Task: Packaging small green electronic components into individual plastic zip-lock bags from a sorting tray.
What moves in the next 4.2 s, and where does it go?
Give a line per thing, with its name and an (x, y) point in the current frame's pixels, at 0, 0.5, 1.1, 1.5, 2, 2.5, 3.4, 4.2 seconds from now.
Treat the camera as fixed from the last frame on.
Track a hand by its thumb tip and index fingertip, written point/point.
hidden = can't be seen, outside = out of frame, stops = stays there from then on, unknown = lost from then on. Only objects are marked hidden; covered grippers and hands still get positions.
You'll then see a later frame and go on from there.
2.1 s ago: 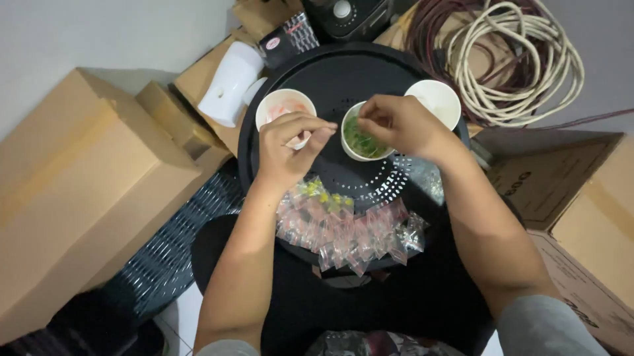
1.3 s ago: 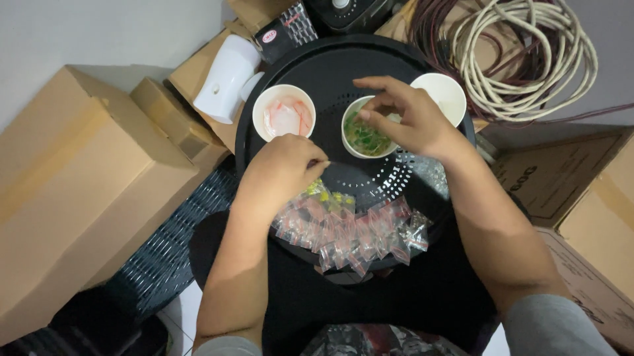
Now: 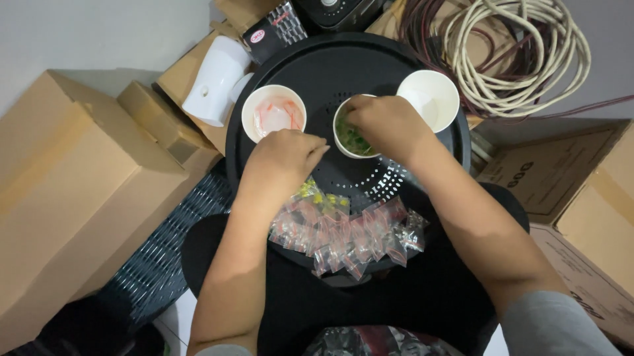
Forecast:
small yellow LED: hidden hidden (346, 123) hidden hidden hidden (316, 157) hidden
small yellow LED: hidden hidden hidden (354, 111) (354, 111) (354, 110) (340, 124) hidden
left hand: (322, 149)/(325, 150) (327, 136)/(330, 131) (341, 131)/(338, 126) (328, 149)/(321, 151) (307, 161)/(301, 172) (304, 163)/(302, 177) (333, 126)/(332, 118) (313, 167)/(310, 177)
right hand: (366, 128)/(354, 124) (365, 124)/(359, 120) (357, 126)/(352, 118) (367, 116)/(361, 108) (367, 115)/(363, 107) (366, 116)/(361, 107) (357, 124)/(344, 104) (360, 101)/(363, 60)

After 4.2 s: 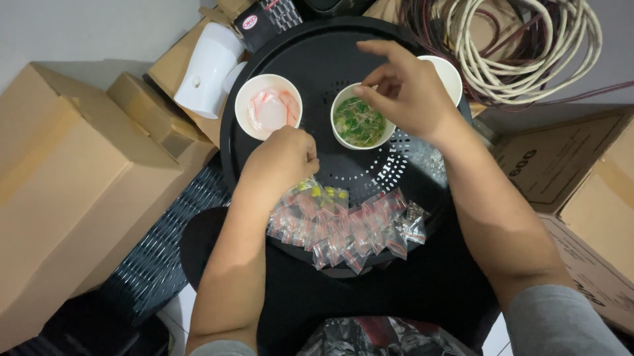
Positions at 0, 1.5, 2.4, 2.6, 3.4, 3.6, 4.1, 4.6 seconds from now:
left hand: (309, 161)/(306, 170) (348, 176)/(329, 164) (344, 157)/(325, 149) (343, 159)/(324, 149) (345, 148)/(318, 149) (344, 146)/(320, 148) (337, 120)/(332, 119) (332, 121)/(328, 126)
right hand: (356, 91)/(359, 46) (348, 127)/(353, 124) (360, 131)/(359, 126) (355, 127)/(359, 123) (353, 119)/(350, 115) (355, 107)/(350, 98) (351, 102)/(341, 102) (352, 108)/(345, 106)

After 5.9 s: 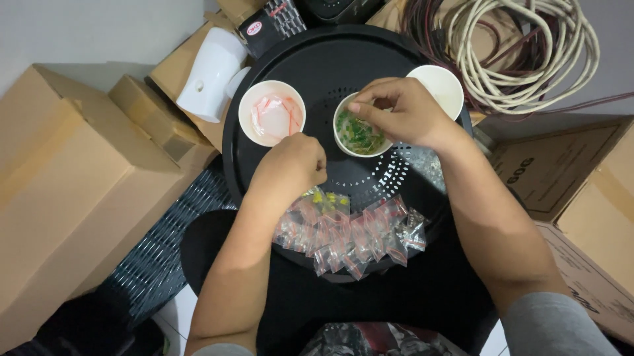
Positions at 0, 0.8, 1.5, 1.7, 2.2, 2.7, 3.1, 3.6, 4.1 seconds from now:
left hand: (318, 170)/(313, 182) (324, 174)/(322, 173) (325, 155)/(323, 152) (326, 153)/(326, 151) (326, 155)/(326, 152) (325, 149)/(326, 147) (326, 149)/(327, 147) (332, 149)/(324, 154) (334, 149)/(320, 159)
right hand: (354, 111)/(351, 107) (358, 124)/(355, 115) (352, 135)/(350, 132) (349, 137)/(349, 133) (352, 133)/(358, 132) (359, 128)/(365, 120) (357, 128)/(361, 116) (366, 127)/(366, 96) (370, 125)/(360, 109)

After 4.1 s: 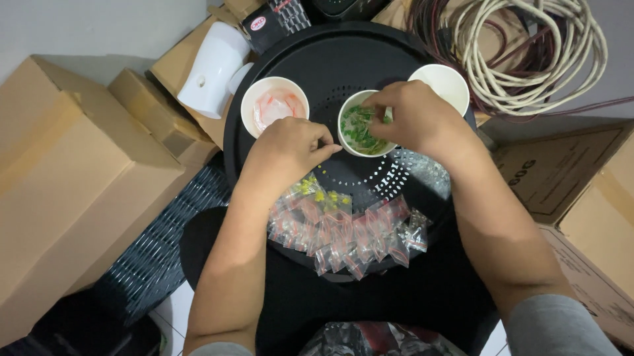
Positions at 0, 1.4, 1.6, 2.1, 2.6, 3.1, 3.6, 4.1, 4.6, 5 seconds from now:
left hand: (339, 146)/(324, 156) (324, 171)/(324, 178) (320, 169)/(319, 178) (317, 172)/(309, 178) (330, 178)/(323, 183) (343, 167)/(328, 166) (346, 138)/(324, 149) (342, 131)/(336, 129) (342, 128)/(340, 130) (325, 180)/(324, 183)
right hand: (375, 123)/(365, 106) (362, 101)/(362, 104) (360, 102)/(359, 105) (364, 100)/(362, 103) (370, 142)/(361, 135) (368, 143)/(361, 132) (363, 114)/(362, 103) (366, 120)/(358, 102) (361, 125)/(348, 96) (362, 119)/(353, 96)

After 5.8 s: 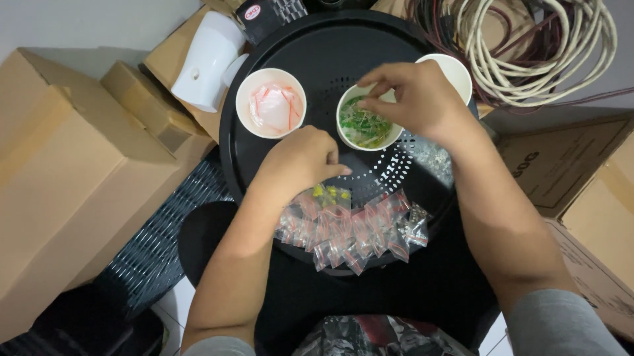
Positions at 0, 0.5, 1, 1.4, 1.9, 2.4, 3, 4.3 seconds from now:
left hand: (349, 171)/(322, 178) (355, 148)/(342, 150) (348, 131)/(333, 142) (348, 131)/(332, 143) (343, 129)/(331, 140) (343, 128)/(333, 136) (345, 129)/(333, 136) (338, 125)/(328, 132)
right hand: (362, 105)/(361, 87) (367, 114)/(366, 115) (363, 118)/(362, 119) (366, 118)/(362, 114) (374, 116)/(363, 108) (371, 116)/(360, 94) (365, 122)/(359, 111) (362, 119)/(356, 107)

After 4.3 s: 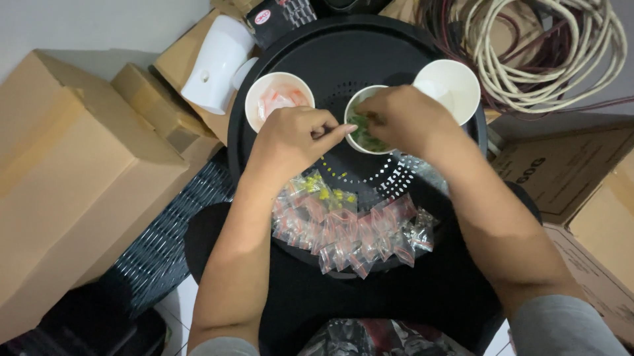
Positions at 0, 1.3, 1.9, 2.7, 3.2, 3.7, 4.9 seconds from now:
left hand: (346, 128)/(336, 135) (339, 179)/(338, 186) (327, 175)/(319, 180) (333, 177)/(326, 182) (367, 181)/(359, 173) (362, 160)/(357, 150) (368, 164)/(362, 160)
right hand: (369, 123)/(363, 110) (382, 84)/(367, 94) (375, 94)/(366, 104) (374, 93)/(368, 100) (375, 117)/(370, 110) (370, 130)/(374, 118) (379, 115)/(375, 99)

